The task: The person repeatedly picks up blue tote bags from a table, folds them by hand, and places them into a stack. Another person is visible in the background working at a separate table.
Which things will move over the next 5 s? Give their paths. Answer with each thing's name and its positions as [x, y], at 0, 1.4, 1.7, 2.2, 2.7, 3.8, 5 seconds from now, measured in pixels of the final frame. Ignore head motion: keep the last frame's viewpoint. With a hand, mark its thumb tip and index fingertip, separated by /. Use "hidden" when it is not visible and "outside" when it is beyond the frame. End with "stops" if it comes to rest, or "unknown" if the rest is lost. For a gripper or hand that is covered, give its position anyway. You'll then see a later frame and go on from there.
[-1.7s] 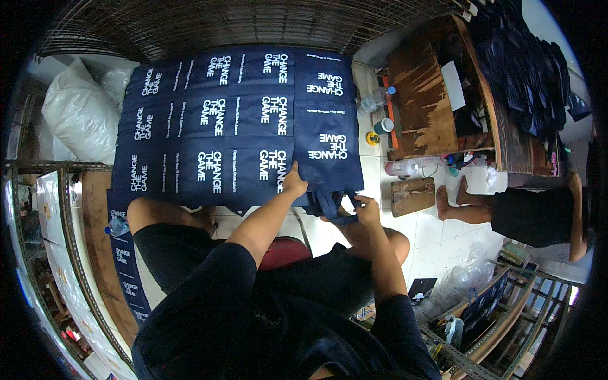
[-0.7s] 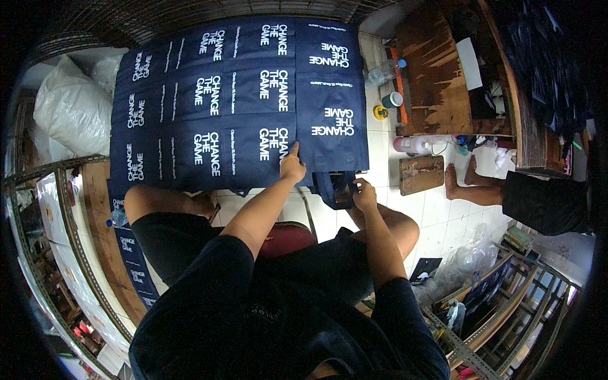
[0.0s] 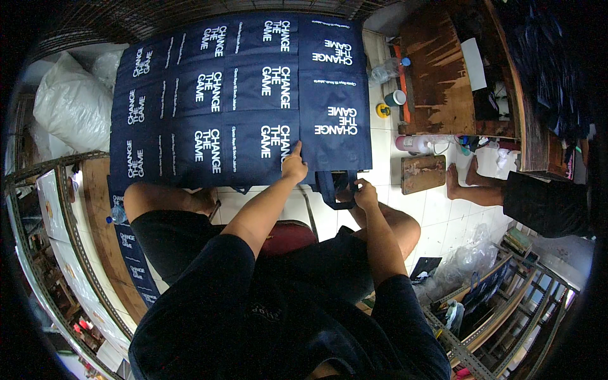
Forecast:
metal wire drying rack shelf: hidden outside outside [235, 87] stops
right hand: [357, 191]/[356, 182] [388, 167]/[395, 160] [411, 210]/[414, 207] [409, 206]/[410, 206] [409, 207]/[410, 206] [395, 192]/[397, 193] [591, 180]/[577, 161]

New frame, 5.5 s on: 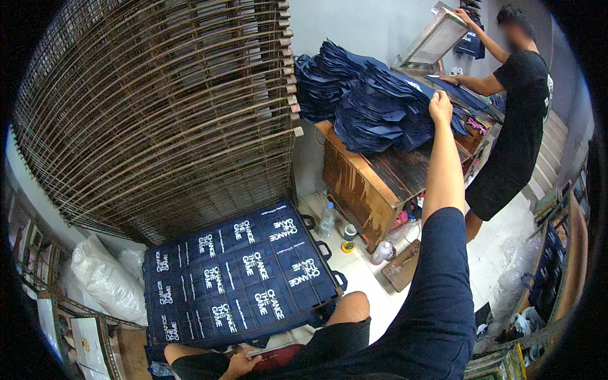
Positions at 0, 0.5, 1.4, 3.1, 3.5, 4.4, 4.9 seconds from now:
navy printed tote bag: [420, 89] [416, 89] [368, 68] [87, 221] [157, 267] [124, 299] [142, 267]
left hand: [261, 359]/[256, 352] [255, 357]/[249, 352] [329, 176]/[354, 186] [31, 221]/[45, 201] [85, 233]/[112, 235] [181, 371]/[172, 339] [254, 336]/[258, 314]
right hand: [436, 92]/[437, 93] [430, 99]/[431, 98] [437, 70]/[434, 64] [443, 100]/[436, 81] [397, 100]/[388, 67] [118, 272]/[112, 278] [169, 260]/[164, 247]

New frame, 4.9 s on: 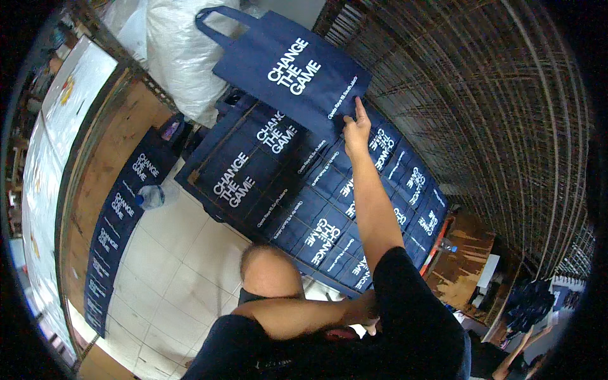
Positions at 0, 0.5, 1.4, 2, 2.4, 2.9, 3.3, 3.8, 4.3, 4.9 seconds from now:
navy printed tote bag: [296, 74] [317, 91] stops
navy printed tote bag: [534, 329] [534, 329] [534, 329] [534, 329] [524, 334] outside outside [523, 362] [495, 359] [506, 322]
left hand: [372, 333]/[387, 310] [374, 333]/[392, 310] [355, 320]/[347, 297] [342, 311]/[335, 294] [348, 318]/[342, 299] [451, 330]/[458, 317] [470, 307]/[464, 295] [440, 372]/[440, 374] [467, 347]/[464, 344] unknown
right hand: [347, 119]/[358, 98] [348, 128]/[359, 116] [429, 229]/[446, 223] [515, 327]/[522, 334] [522, 341]/[523, 341] unknown

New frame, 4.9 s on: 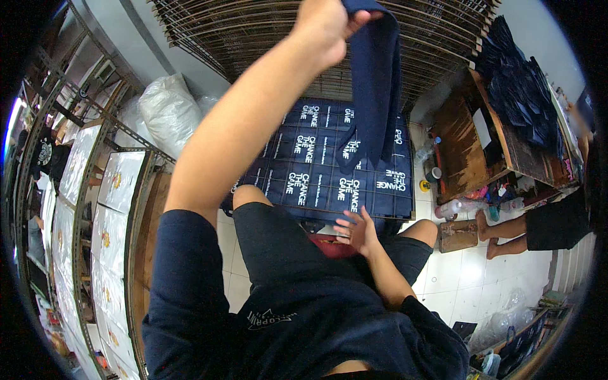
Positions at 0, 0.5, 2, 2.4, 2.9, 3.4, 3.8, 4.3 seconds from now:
navy printed tote bag: [375, 81] [278, 112] [314, 120] [308, 116] stops
navy printed tote bag: hidden hidden hidden hidden [538, 70] [556, 103] [574, 95] [469, 196]
left hand: outside [213, 92]/[222, 97] [277, 131]/[274, 129] [274, 127]/[268, 123] [276, 148]/[275, 137] [301, 194]/[300, 179] [381, 199]/[385, 183] [370, 173]/[384, 191]
right hand: [366, 205]/[346, 212] [381, 164]/[377, 155] [370, 111]/[368, 107] [375, 123]/[379, 116] [503, 160]/[510, 160] [557, 115]/[560, 115] unknown

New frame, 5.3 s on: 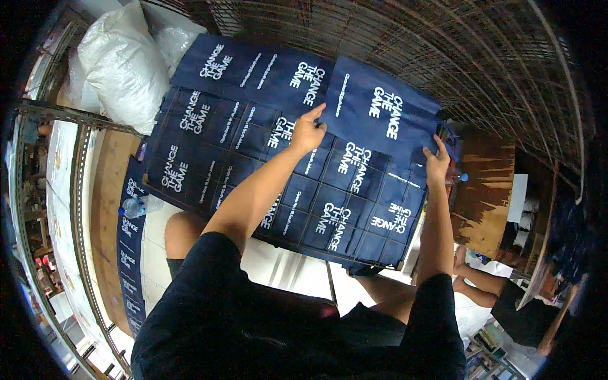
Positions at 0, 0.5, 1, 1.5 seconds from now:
navy printed tote bag: [382, 110] [369, 109] stops
left hand: [324, 126]/[323, 106] [319, 120]/[318, 108] [317, 121]/[315, 109] [312, 142]/[314, 125]
right hand: [424, 149]/[433, 137] [412, 141]/[423, 135] [424, 145]/[436, 143] [409, 201]/[424, 196]

